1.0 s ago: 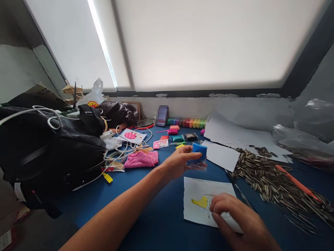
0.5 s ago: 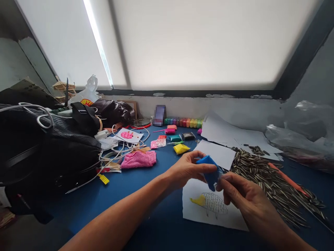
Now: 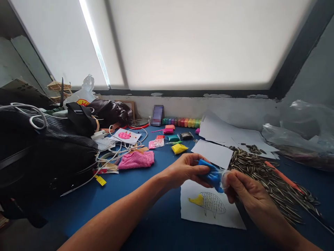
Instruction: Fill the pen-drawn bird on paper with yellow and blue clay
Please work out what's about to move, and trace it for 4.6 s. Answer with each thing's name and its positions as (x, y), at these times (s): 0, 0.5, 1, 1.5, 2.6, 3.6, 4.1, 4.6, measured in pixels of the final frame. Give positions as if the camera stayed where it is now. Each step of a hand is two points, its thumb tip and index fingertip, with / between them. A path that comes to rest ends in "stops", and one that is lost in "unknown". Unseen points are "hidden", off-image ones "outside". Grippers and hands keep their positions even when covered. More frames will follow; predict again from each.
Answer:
left hand: (216, 169)/(211, 167) (218, 171)/(213, 169) (217, 170)/(210, 167) (219, 179)/(215, 165) (218, 176)/(210, 170) (220, 183)/(212, 180) (223, 193)/(221, 182) (223, 190)/(221, 174)
right hand: (226, 173)/(225, 194) (221, 182)/(222, 190) (223, 177)/(228, 189) (222, 184)/(216, 170) (220, 189)/(215, 175) (222, 192)/(217, 176) (222, 191)/(218, 182) (222, 190)/(216, 176)

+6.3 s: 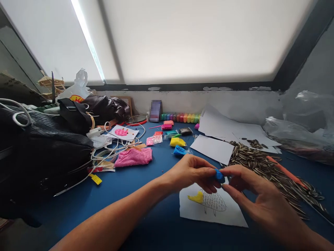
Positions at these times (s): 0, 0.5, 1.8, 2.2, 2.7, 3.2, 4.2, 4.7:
larger piece of blue clay: (220, 176) (220, 180) (221, 188) (226, 189) (213, 196) (208, 194) stops
small strip of blue clay: hidden hidden hidden hidden (195, 163) (199, 173) (190, 163) hidden
left hand: (226, 173)/(223, 179) (229, 189)/(227, 185) (229, 190)/(218, 186) (204, 157)/(201, 155) (195, 157)/(203, 162) (212, 164)/(204, 169) (209, 168)/(204, 170) (196, 180)/(197, 176)
right hand: (223, 185)/(218, 175) (222, 188)/(218, 186) (221, 193)/(217, 186) (229, 190)/(223, 193) (218, 195)/(210, 198) (214, 195)/(209, 199) (229, 201)/(206, 196) (231, 201)/(208, 192)

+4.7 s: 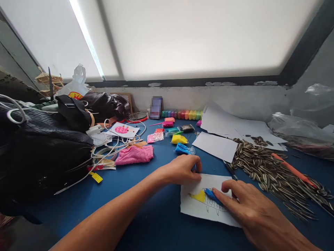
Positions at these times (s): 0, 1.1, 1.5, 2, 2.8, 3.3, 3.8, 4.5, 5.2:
paper with pen-drawn bird: (210, 199) (210, 199) (210, 199) (210, 192) stops
larger piece of blue clay: (212, 195) (216, 196) (215, 196) (212, 188) (214, 189) (213, 187) (213, 188) stops
left hand: (200, 179)/(201, 174) (199, 176)/(200, 170) (197, 173)/(199, 176) (202, 170)/(202, 168) (199, 199)/(204, 173) stops
right hand: (237, 201)/(212, 191) (243, 195)/(221, 184) (238, 204)/(225, 202) (242, 202)/(216, 189) (243, 214)/(216, 201) (237, 207)/(215, 191) (230, 211)/(212, 204) (222, 205)/(206, 192) (223, 207)/(207, 193)

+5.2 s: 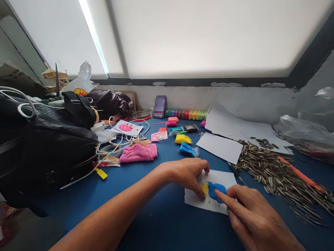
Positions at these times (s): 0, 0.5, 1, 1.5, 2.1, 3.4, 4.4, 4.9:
paper with pen-drawn bird: (212, 192) (212, 192) (212, 192) (212, 192) (212, 192) (212, 192) (212, 192) (216, 203)
larger piece of blue clay: (217, 190) (218, 189) (215, 189) (216, 194) (213, 192) (218, 192) (224, 205) (224, 205)
small strip of blue clay: hidden hidden hidden hidden hidden hidden (199, 172) (217, 169)
left hand: (202, 200)/(209, 175) (200, 201)/(209, 175) (202, 201)/(209, 175) (201, 201)/(209, 174) (202, 201)/(209, 175) (200, 200)/(209, 175) (203, 192)/(210, 173) (227, 176)/(235, 173)
right hand: (229, 209)/(213, 194) (221, 209)/(206, 200) (224, 206)/(208, 188) (226, 206)/(210, 186) (220, 198)/(207, 184) (226, 199)/(215, 188) (231, 194)/(220, 178) (215, 184)/(219, 167)

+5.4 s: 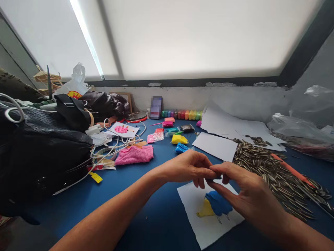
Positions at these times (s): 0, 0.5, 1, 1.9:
small strip of blue clay: (210, 178) (215, 184) (209, 190) (205, 196)
left hand: (223, 177)/(214, 177) (213, 179)/(210, 178) (204, 165)/(209, 174) (198, 185)/(199, 175)
right hand: (212, 181)/(208, 174) (219, 187)/(221, 197) (220, 197)/(220, 204) (221, 213)/(207, 207)

